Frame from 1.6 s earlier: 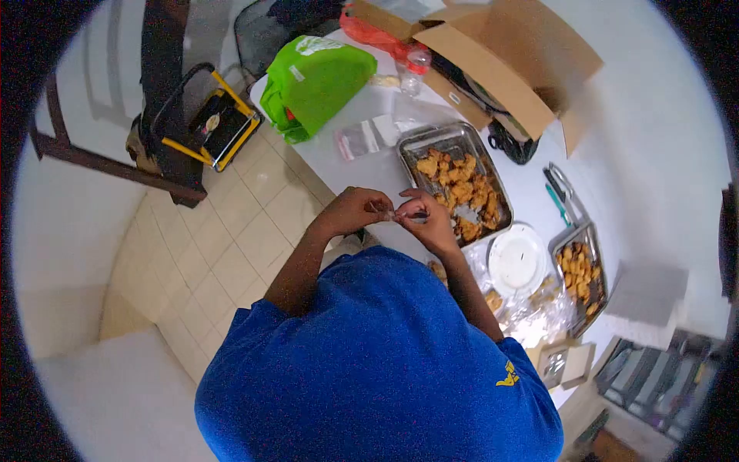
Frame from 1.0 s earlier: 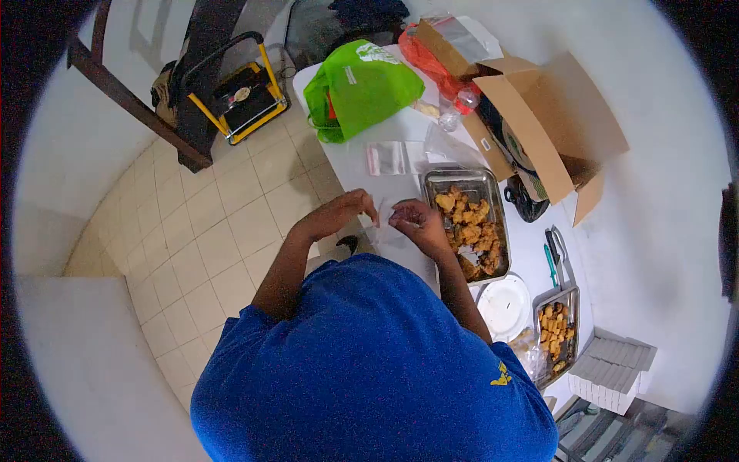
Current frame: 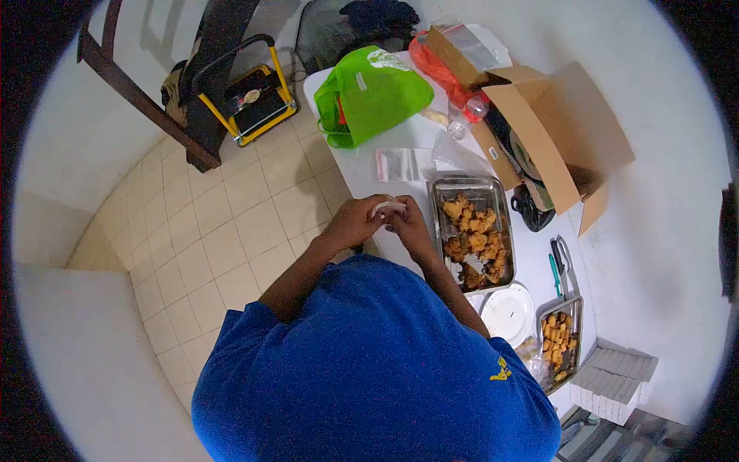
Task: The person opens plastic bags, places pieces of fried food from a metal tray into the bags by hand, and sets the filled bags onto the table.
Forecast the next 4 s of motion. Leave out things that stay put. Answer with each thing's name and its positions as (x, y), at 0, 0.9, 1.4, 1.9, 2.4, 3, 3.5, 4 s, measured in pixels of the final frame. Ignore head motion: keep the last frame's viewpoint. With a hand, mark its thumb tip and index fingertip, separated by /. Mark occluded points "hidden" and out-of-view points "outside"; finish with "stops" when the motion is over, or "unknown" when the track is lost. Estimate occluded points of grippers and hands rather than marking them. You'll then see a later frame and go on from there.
clear plastic bag: (389, 210) (393, 187) (393, 193) (379, 193) (378, 191) (396, 207) (431, 233) (442, 281)
left hand: (380, 217)/(388, 198) (382, 187)/(374, 171) (370, 185)/(370, 173) (356, 174)/(350, 159) (359, 176)/(351, 156) (399, 239)/(402, 174) (426, 266)/(440, 206) (433, 309)/(450, 255)
right hand: (385, 215)/(390, 205) (411, 198)/(403, 191) (421, 186)/(411, 175) (404, 196)/(404, 188) (405, 195)/(399, 189) (397, 210)/(402, 204) (438, 236)/(440, 233) (448, 289)/(450, 281)

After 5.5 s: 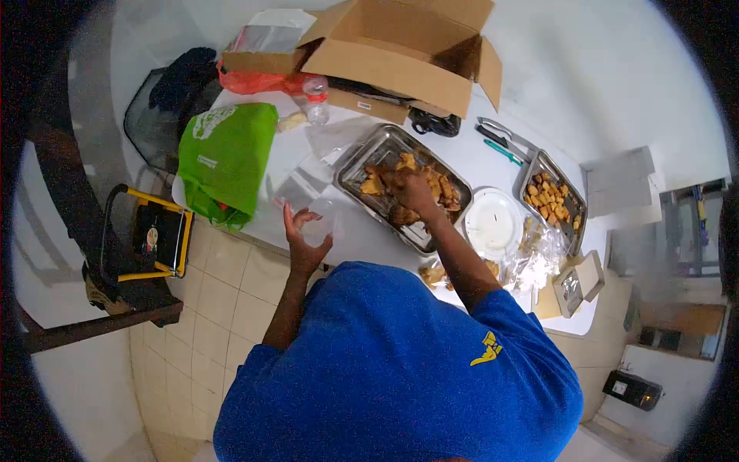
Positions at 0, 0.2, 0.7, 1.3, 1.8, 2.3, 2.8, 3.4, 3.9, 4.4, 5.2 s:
clear plastic bag: (316, 223) (287, 210) (279, 184) (286, 178) (280, 186) (283, 182) (291, 167) (331, 175) (349, 219) (357, 223) (364, 211)
piece of fried food: (372, 185) (372, 185) (362, 186) (308, 169) (281, 175) (283, 179) (298, 181) (336, 196) (347, 214) (354, 227) (355, 223)
left hand: (329, 235)/(290, 200) (296, 219)/(251, 185) (293, 193)/(245, 154) (303, 189)/(260, 150) (299, 193)/(258, 157) (305, 194)/(271, 154) (307, 191)/(287, 141) (329, 197)/(320, 169) (348, 214)/(344, 210) (345, 214)/(339, 212) (371, 193)/(370, 190)
right hand: (394, 192)/(397, 184) (369, 188)/(365, 169) (362, 194)/(371, 168) (315, 180)/(303, 147) (283, 191)/(267, 160) (295, 180)/(275, 149) (296, 153)/(274, 119) (349, 177)/(336, 145) (356, 223)/(368, 199) (371, 233)/(380, 219) (372, 215)/(387, 204)

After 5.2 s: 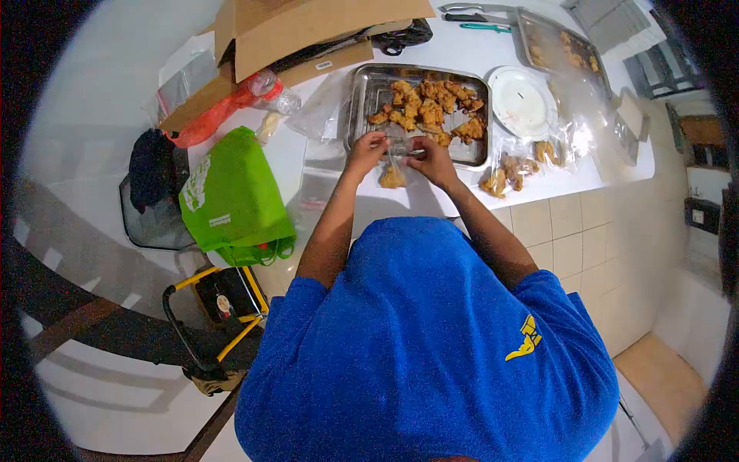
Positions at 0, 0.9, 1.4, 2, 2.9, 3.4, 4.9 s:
clear plastic bag: (394, 163) (396, 165) (400, 175) (418, 175) (419, 172) (418, 173) (415, 167)
piece of fried food: (393, 178) (394, 182) (401, 185) (418, 181) (414, 179) (419, 179) (412, 175)
left hand: (389, 142)/(386, 138) (393, 166)/(382, 146) (386, 177)/(373, 157) (410, 172)/(408, 167) (400, 162)/(403, 153) (411, 165)/(407, 151) (402, 154)/(399, 152)
right hand: (405, 162)/(412, 142) (404, 165)/(409, 144) (424, 174)/(427, 156) (429, 179)/(430, 174) (444, 169)/(444, 168) (434, 176)/(435, 144) (440, 159)/(439, 160)

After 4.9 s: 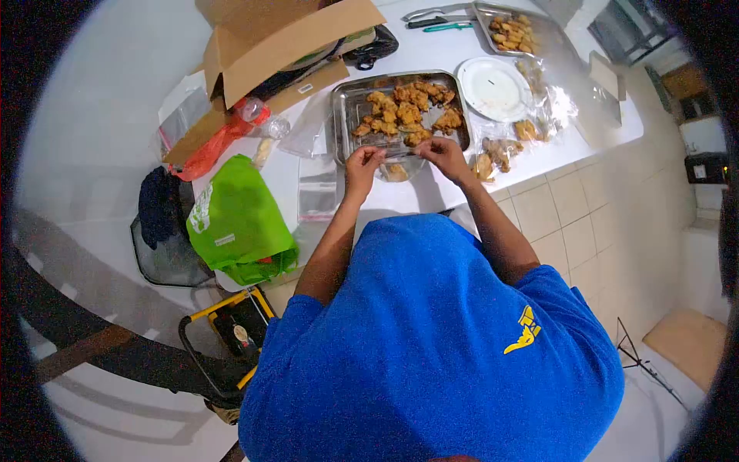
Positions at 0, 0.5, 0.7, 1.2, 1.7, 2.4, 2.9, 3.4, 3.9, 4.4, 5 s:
clear plastic bag: (398, 164) (417, 181) (419, 186) (420, 182) (453, 169) (496, 140) (481, 158) stops
piece of fried food: (396, 172) (418, 192) (420, 196) (421, 195) (453, 163) (498, 165) (480, 167) stops
clear plastic bag: hidden hidden hidden hidden hidden hidden hidden (316, 193) (313, 197) (317, 198) (303, 205)
left hand: (383, 153)/(381, 152) (395, 169)/(399, 165) (394, 173)/(401, 171) (403, 173)/(396, 168) (428, 171)/(429, 166) (491, 144)/(488, 143) (414, 166)/(410, 164) (322, 223)/(317, 229) (309, 220)/(309, 217) (323, 211)/(294, 217) (286, 231)/(259, 229)
right hand: (419, 151)/(419, 153) (435, 164)/(429, 162) (438, 168)/(430, 168) (435, 166)/(434, 162) (475, 170)/(468, 164) (503, 122)/(496, 115) (494, 119)/(486, 109) (495, 118)/(503, 101) (527, 142)/(537, 134) (536, 161)/(546, 155) (513, 128)/(520, 120)

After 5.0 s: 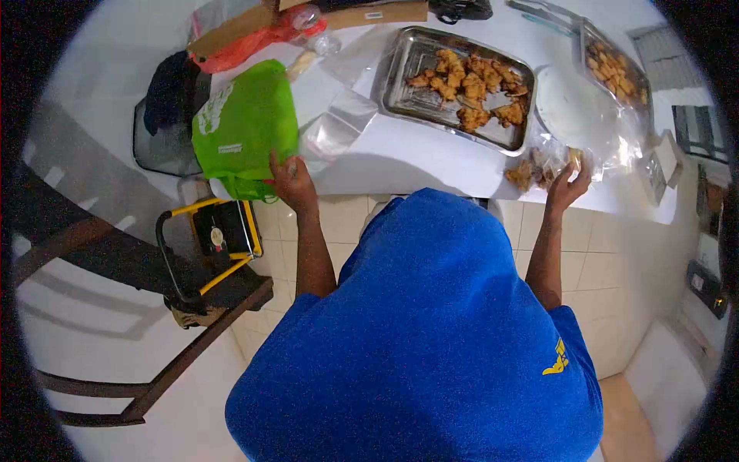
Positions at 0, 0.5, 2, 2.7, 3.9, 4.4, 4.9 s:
clear plastic bag: (328, 136) (316, 114) (324, 151) (324, 147) (321, 200) (352, 145) (405, 138)
stack of clear plastic bags: (339, 127) (339, 127) (338, 144) (334, 134) stops
left hand: (301, 159)/(272, 150) (298, 136)/(245, 120) (314, 145)/(312, 152) (326, 172)/(300, 175) (313, 220)/(310, 219) (339, 152)/(349, 150) (395, 130)/(385, 134)
right hand: (573, 160)/(582, 156) (452, 125)/(462, 104) (344, 160)/(333, 142) (365, 134)/(357, 133) (370, 131)/(363, 115) (391, 141)/(375, 133) (430, 140)/(448, 105)

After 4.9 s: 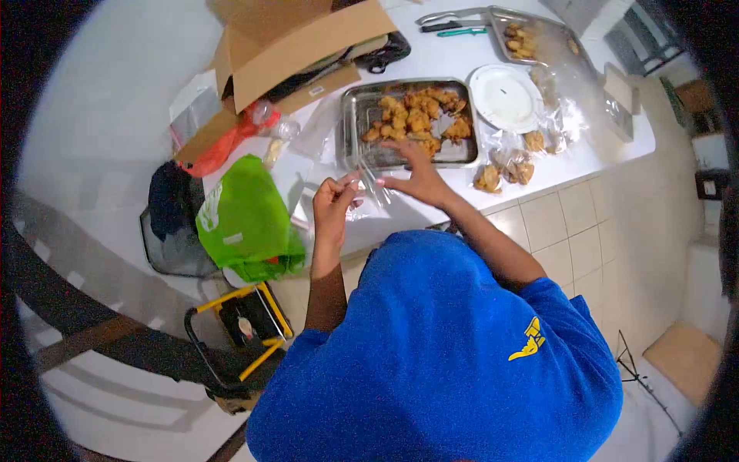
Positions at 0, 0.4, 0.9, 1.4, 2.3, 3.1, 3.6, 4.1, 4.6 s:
clear plastic bag: (367, 188) (375, 160) (403, 158) (421, 161) (426, 152) (417, 157) (402, 171) (406, 137) (408, 143)
left hand: (353, 185)/(346, 190) (377, 176)/(371, 170) (416, 182)/(414, 152) (423, 164)/(413, 131) (408, 162)/(410, 158) (393, 143)/(409, 138) (350, 133)/(393, 140) (403, 148)/(387, 120) (390, 148)/(379, 153)
right hand: (381, 182)/(386, 147) (379, 180)/(383, 173) (410, 169)/(404, 142) (439, 160)/(416, 134) (443, 132)/(441, 127) (432, 134)/(434, 134) (435, 155)/(426, 149) (433, 154)/(432, 147) (451, 155)/(428, 139)

